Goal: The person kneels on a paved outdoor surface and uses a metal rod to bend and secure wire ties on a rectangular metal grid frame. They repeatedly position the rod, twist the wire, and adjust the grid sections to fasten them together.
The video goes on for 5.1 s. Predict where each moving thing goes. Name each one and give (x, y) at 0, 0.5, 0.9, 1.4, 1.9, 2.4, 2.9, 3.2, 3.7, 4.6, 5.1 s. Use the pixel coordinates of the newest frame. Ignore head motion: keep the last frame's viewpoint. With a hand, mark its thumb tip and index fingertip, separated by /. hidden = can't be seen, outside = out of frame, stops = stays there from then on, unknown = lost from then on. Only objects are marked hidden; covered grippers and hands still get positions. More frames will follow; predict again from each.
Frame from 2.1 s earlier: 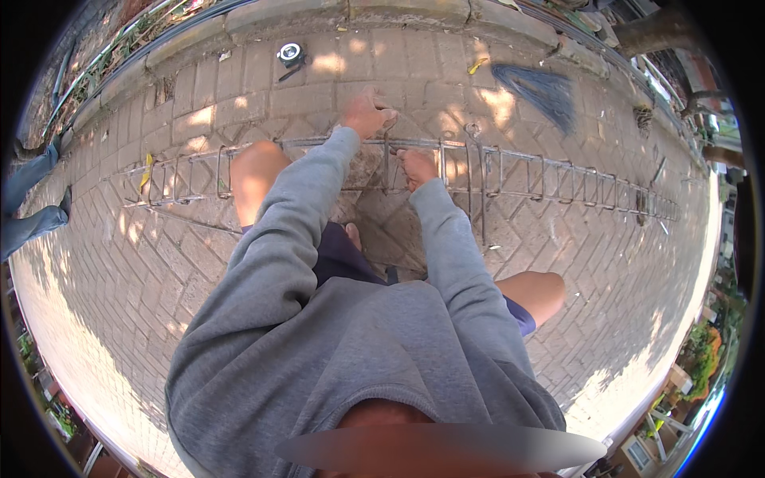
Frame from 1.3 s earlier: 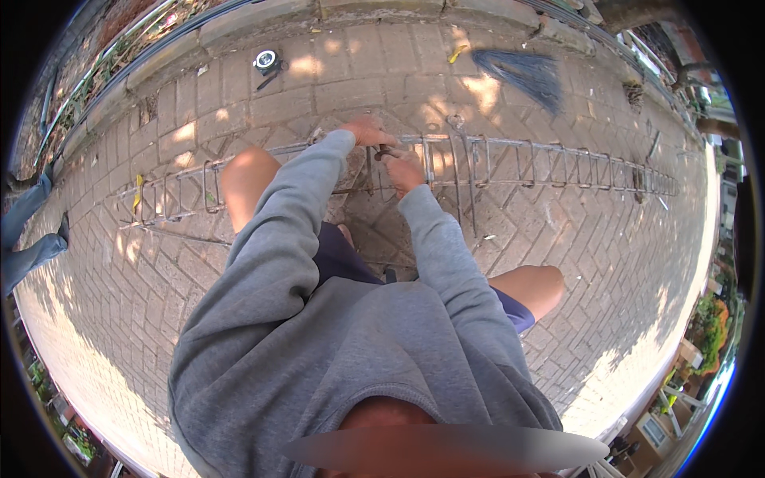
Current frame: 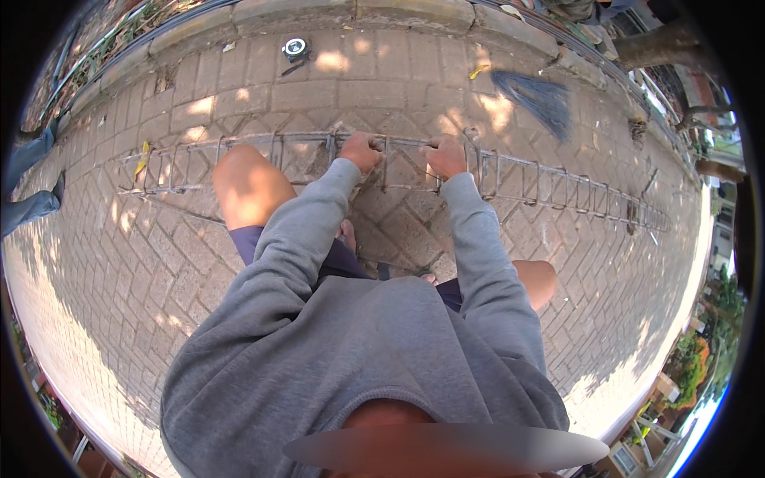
long-handled steel pincers: (475, 165) (475, 165) (475, 165) (461, 169) (477, 170) (418, 108) (408, 112) (416, 143) (415, 165) (410, 133) (419, 143)
piece of thin tie wire: (404, 143) (400, 136) (397, 124) (391, 137) (396, 135) (399, 133) (398, 137) (398, 138) (397, 137) hidden hidden
left hand: (381, 155)/(377, 151) (391, 132)/(389, 117) (389, 136)/(387, 97) (390, 147)/(389, 123) (391, 146)/(396, 134) (380, 141)/(385, 134) (383, 140)/(389, 134) (384, 142)/(390, 135) (379, 143)/(393, 120) (486, 140)/(485, 128) (488, 155)/(485, 131)
right hand: (418, 149)/(423, 146) (409, 136)/(410, 135) (406, 116)/(409, 110) (455, 162)/(470, 153) (486, 200)/(487, 215) (501, 114)/(465, 103) (497, 98)/(460, 100) (485, 156)/(482, 151) (467, 194)/(474, 192) (495, 144)/(500, 138) (502, 163)/(511, 157)

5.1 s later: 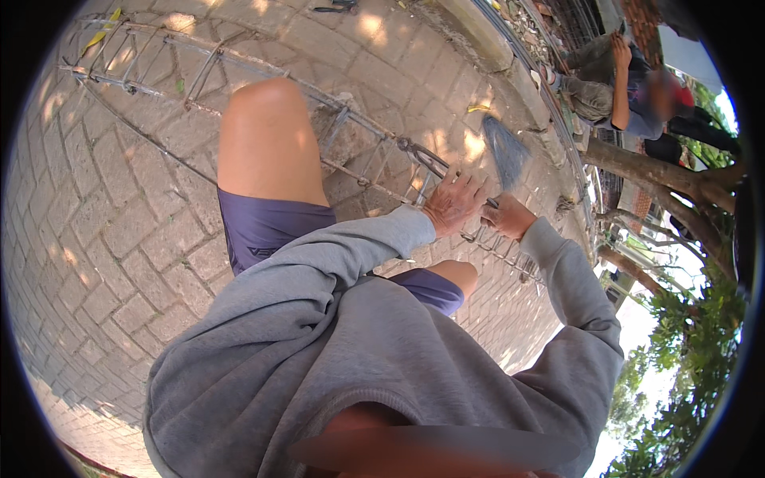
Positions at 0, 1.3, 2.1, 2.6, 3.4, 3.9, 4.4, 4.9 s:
long-handled steel pincers: (440, 168) (442, 178) (438, 208) (456, 232) (486, 230) stops
piece of thin tie wire: hidden hidden hidden (438, 193) (457, 249) (461, 257) (464, 232) (440, 188)
left hand: (474, 198)/(484, 179) (478, 209)/(486, 195) (442, 146)/(442, 123) (454, 182)/(453, 181) (456, 254)/(450, 246) (460, 254)/(451, 248) (475, 156)/(470, 135) (444, 167)/(432, 158)
right hand: (481, 209)/(488, 206) (471, 224)/(478, 233) (462, 257)/(464, 269) (483, 266)/(481, 247) (469, 267)/(484, 254) (465, 264)/(461, 262) (468, 233)/(465, 229) (443, 195)/(437, 188)

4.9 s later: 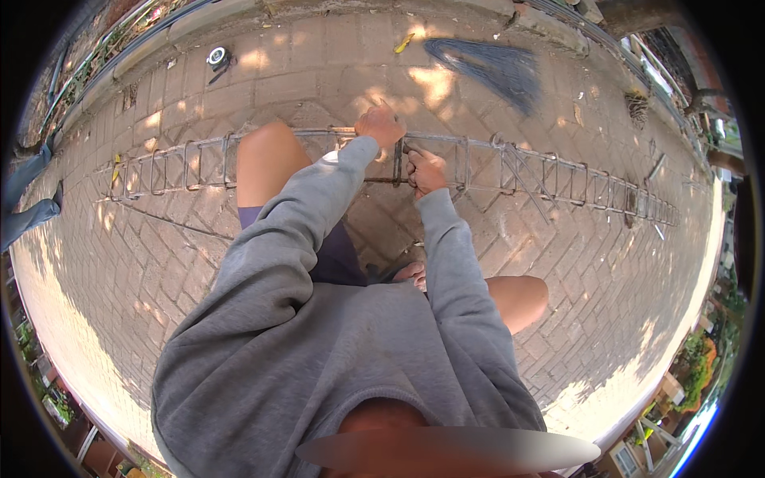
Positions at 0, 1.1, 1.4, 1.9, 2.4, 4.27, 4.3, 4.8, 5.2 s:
long-handled steel pincers: (515, 171) (515, 171) (515, 171) (515, 171) (515, 171) (515, 171) (515, 171) (508, 203) (444, 193)
left hand: (398, 123)/(385, 121) (412, 124)/(412, 113) (409, 126)/(403, 121) (417, 137)/(407, 125) (400, 153)/(402, 148) (403, 151)/(398, 125) (402, 147)/(396, 123) (393, 177)/(378, 155) (388, 189)/(383, 180)
right hand: (410, 153)/(403, 149) (404, 148)/(400, 150) (404, 150)/(401, 150) (406, 150)/(402, 154) (409, 151)/(403, 149) (519, 197)/(534, 172) (520, 196)/(534, 173) (503, 222)/(500, 218) (438, 192)/(437, 192)

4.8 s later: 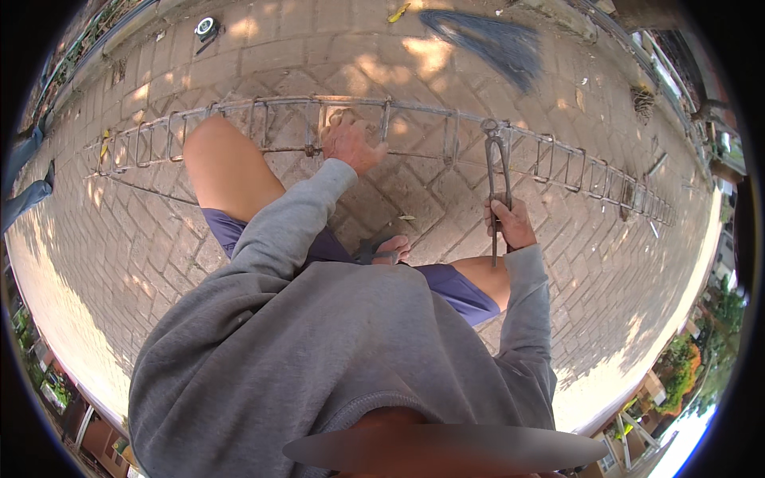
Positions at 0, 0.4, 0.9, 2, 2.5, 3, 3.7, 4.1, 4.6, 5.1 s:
long-handled steel pincers: (498, 182) (429, 166) (417, 138) (426, 162) (472, 125) (442, 73) (444, 111) (432, 142) (453, 115) (464, 112)
piece of thin tie wire: (387, 103) (387, 103) (387, 103) (387, 103) (391, 99) (397, 98) (404, 101) (403, 101) (401, 101) (396, 100)
left hand: (379, 147)/(364, 125) (374, 160)/(370, 151) (369, 157)/(372, 153) (371, 158)/(371, 151) (372, 103)/(384, 89) (385, 105)/(395, 95) (392, 106)/(406, 99) (392, 108)/(406, 97) (389, 105)/(400, 99) (384, 107)/(396, 99)
right hand: (492, 200)/(489, 196) (423, 165)/(423, 165) (412, 134)/(409, 138) (420, 163)/(418, 152) (505, 169)/(486, 127) (470, 67)/(438, 49) (470, 126)/(495, 133) (453, 156)/(472, 179) (498, 145)/(512, 139) (502, 123)/(525, 118)

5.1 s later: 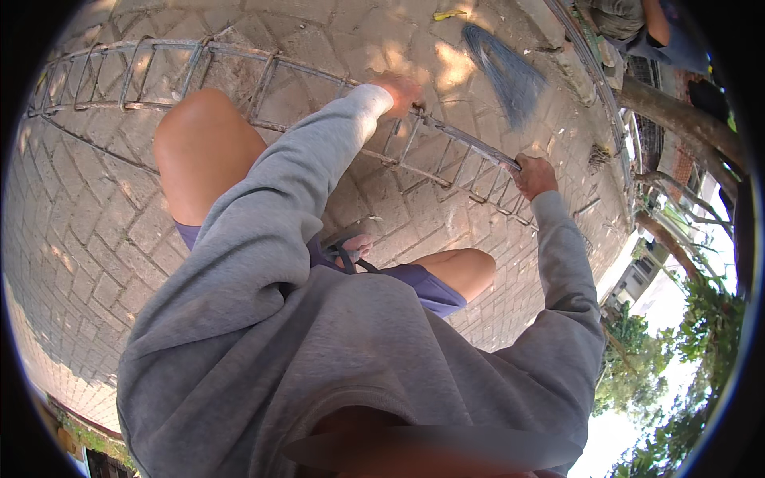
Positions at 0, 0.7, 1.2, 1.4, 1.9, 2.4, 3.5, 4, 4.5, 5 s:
long-handled steel pincers: (472, 142) (464, 167) (486, 152) (474, 151) (503, 143) (489, 152) (481, 189) (498, 187) (496, 200) (496, 200)
piece of thin tie wire: (416, 108) (421, 109) hidden hidden hidden hidden (480, 115) (484, 119) (468, 201) (449, 214)
left hand: (398, 107)/(408, 101) (402, 111)/(418, 98) (508, 184)/(538, 144) (508, 188)/(518, 164) (504, 159)/(517, 142) (499, 164)/(512, 154) (479, 116)/(486, 105) (491, 123)/(490, 115) (469, 189)/(469, 179) (427, 168)/(430, 155)
right hand: (503, 166)/(520, 167) (489, 221)/(498, 206) (525, 178)/(537, 186) (515, 205)/(528, 217) (530, 167)/(536, 160) (534, 177)/(540, 169) (509, 240)/(511, 224) (487, 223)/(500, 209) (464, 211)/(464, 203) (443, 221)/(445, 218)

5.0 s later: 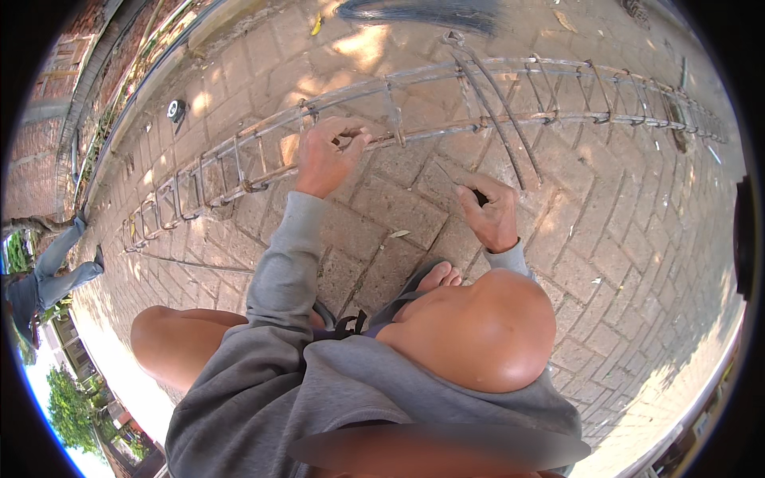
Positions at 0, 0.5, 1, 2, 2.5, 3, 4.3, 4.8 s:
long-handled steel pincers: (495, 110) (495, 110) (495, 110) (495, 110) (495, 110) (495, 110) (469, 206) (470, 202)
piece of thin tie wire: (445, 172) (401, 138) (404, 141) (401, 146) (405, 142) (411, 146) (424, 135) (424, 135)
left hand: (368, 141)/(364, 127) (376, 137)/(384, 127) (386, 150)/(399, 141) (394, 147)/(404, 118) (404, 151)/(412, 117) (407, 147)/(417, 117) (421, 123)/(420, 122) (422, 122)/(422, 121)
right hand: (454, 188)/(459, 183) (415, 146)/(419, 142) (424, 137)/(412, 144) (413, 151)/(400, 151) (481, 148)/(498, 122) (408, 154)/(417, 151) (485, 249)/(488, 234) (501, 253)/(504, 215)

